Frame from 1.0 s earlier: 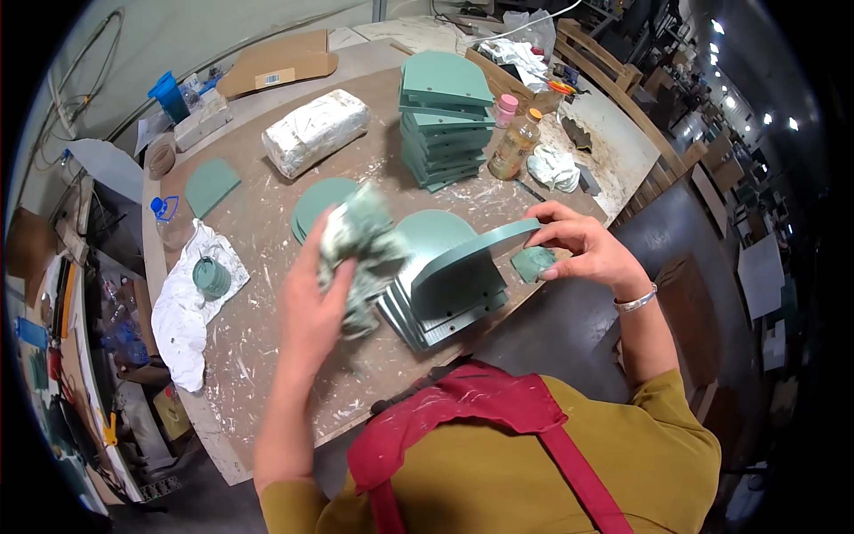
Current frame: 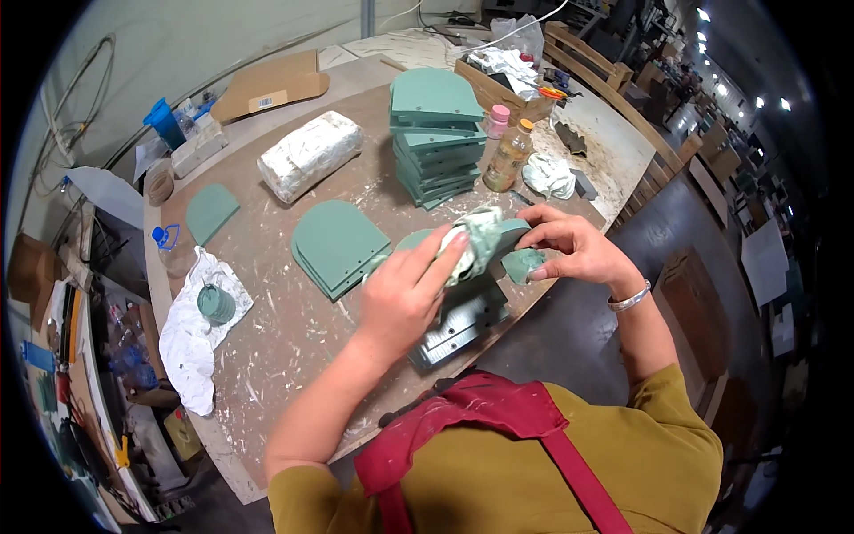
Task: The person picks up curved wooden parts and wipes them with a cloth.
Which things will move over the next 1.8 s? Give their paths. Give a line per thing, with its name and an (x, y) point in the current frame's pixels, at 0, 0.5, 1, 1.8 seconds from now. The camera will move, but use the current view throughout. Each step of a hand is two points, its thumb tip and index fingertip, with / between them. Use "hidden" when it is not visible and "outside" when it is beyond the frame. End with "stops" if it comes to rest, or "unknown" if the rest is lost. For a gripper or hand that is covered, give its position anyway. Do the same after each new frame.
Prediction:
green-stained wiping cloth: (470, 244) (325, 338) (323, 351) (323, 351)
green arched wooden panel: (491, 248) (481, 273) (463, 258) (388, 260)
small green sanding pad: (522, 264) (538, 259) (573, 243) (560, 257)
left hand: (430, 283)/(460, 237) (337, 344)/(323, 315) (419, 280)/(423, 265) (333, 232)/(327, 227)
right hand: (535, 279)/(519, 251) (552, 276)/(533, 246) (585, 261)/(568, 232) (581, 258)/(539, 239)

